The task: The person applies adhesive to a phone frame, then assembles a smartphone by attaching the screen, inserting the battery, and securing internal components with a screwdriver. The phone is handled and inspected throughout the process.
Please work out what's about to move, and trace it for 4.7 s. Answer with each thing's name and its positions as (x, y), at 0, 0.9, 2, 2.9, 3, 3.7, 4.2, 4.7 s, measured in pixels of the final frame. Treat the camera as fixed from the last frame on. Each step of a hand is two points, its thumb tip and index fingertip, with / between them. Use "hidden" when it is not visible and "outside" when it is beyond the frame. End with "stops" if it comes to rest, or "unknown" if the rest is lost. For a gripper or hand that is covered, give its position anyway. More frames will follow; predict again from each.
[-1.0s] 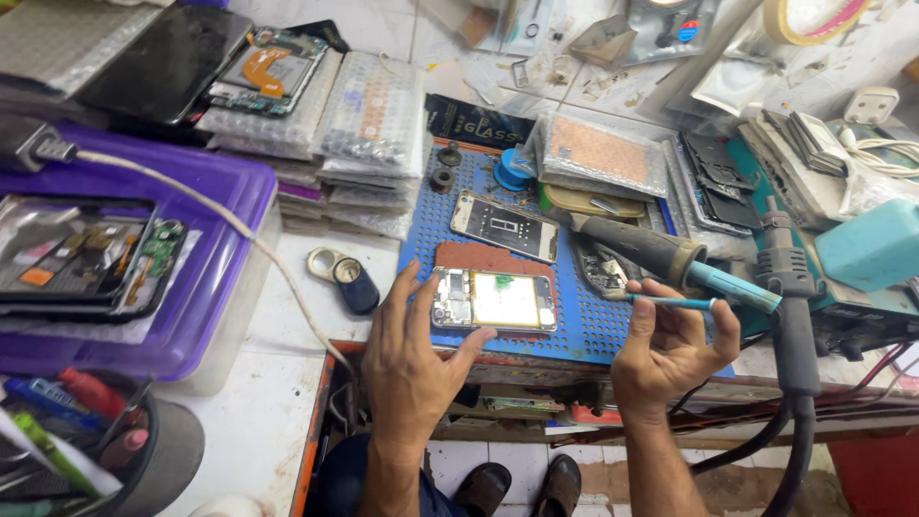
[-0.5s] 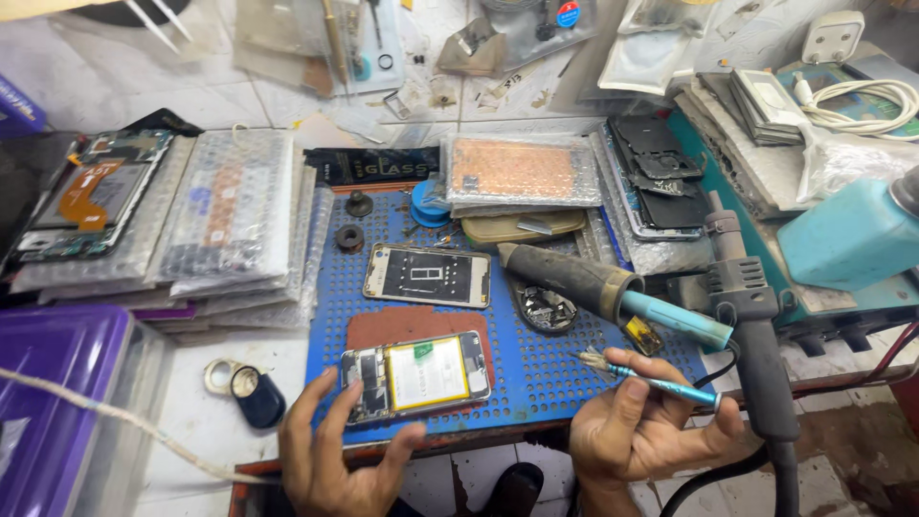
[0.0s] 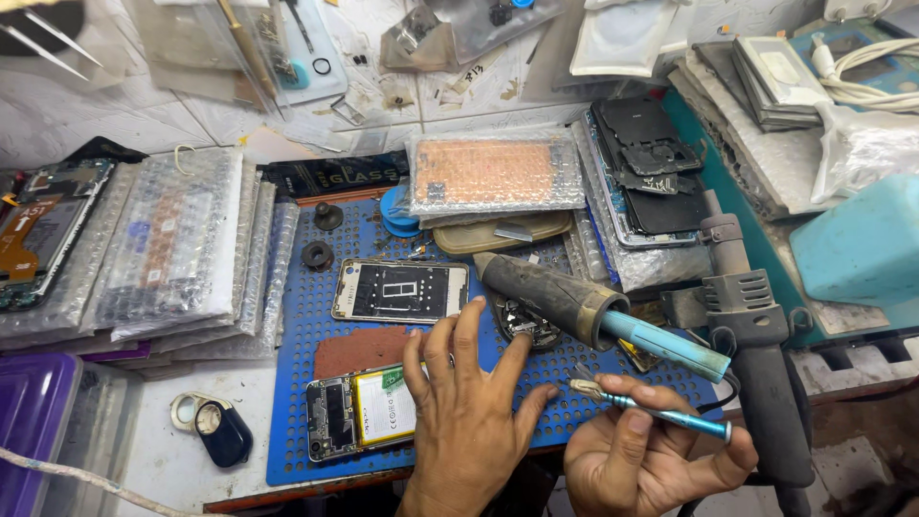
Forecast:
blue-handled precision knife tool: (653, 411) (616, 387) (609, 395) (613, 409) (612, 410) (608, 409) (587, 394) (377, 447)
left hand: (556, 393)/(522, 336) (561, 407)/(503, 328) (536, 381)/(522, 372) (539, 385)/(529, 380) (541, 388)/(529, 385) (539, 391)/(526, 389) (524, 408)/(511, 384) (276, 460)/(272, 449)
right hand: (645, 408)/(743, 425) (593, 385)/(658, 400) (603, 396)/(672, 402) (603, 410)/(679, 420) (601, 412)/(678, 422) (596, 410)/(672, 420) (577, 393)/(647, 406) (386, 449)/(407, 427)

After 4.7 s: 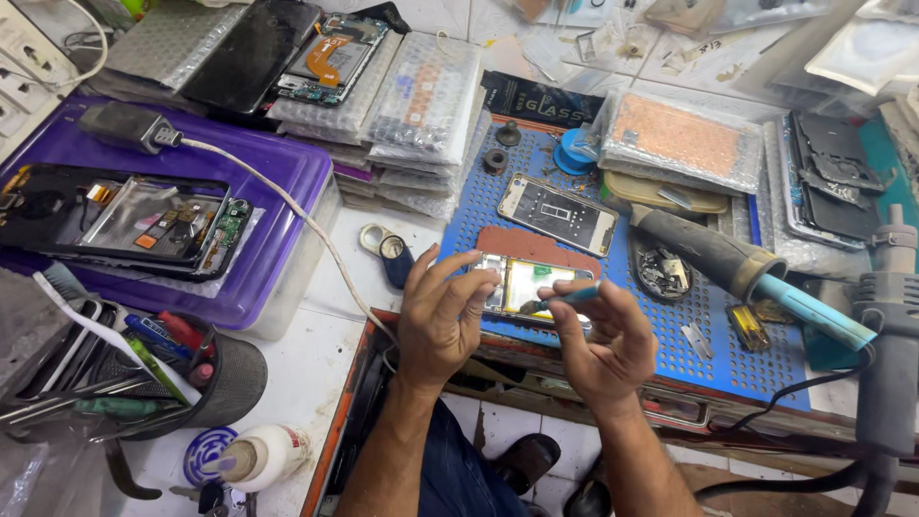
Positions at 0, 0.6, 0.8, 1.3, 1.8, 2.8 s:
blue-handled precision knife tool: (566, 299) (555, 291) (551, 291) (534, 280) (543, 290) (749, 334)
left hand: (484, 279)/(483, 270) (507, 295)/(502, 277) (507, 294)/(502, 276) (508, 292)/(500, 277) (508, 292)/(500, 275) (516, 299)/(506, 286)
right hand: (562, 309)/(613, 283) (556, 303)/(603, 273) (547, 299)/(591, 269) (525, 302)/(558, 262) (525, 299)/(564, 266) (745, 332)/(829, 360)

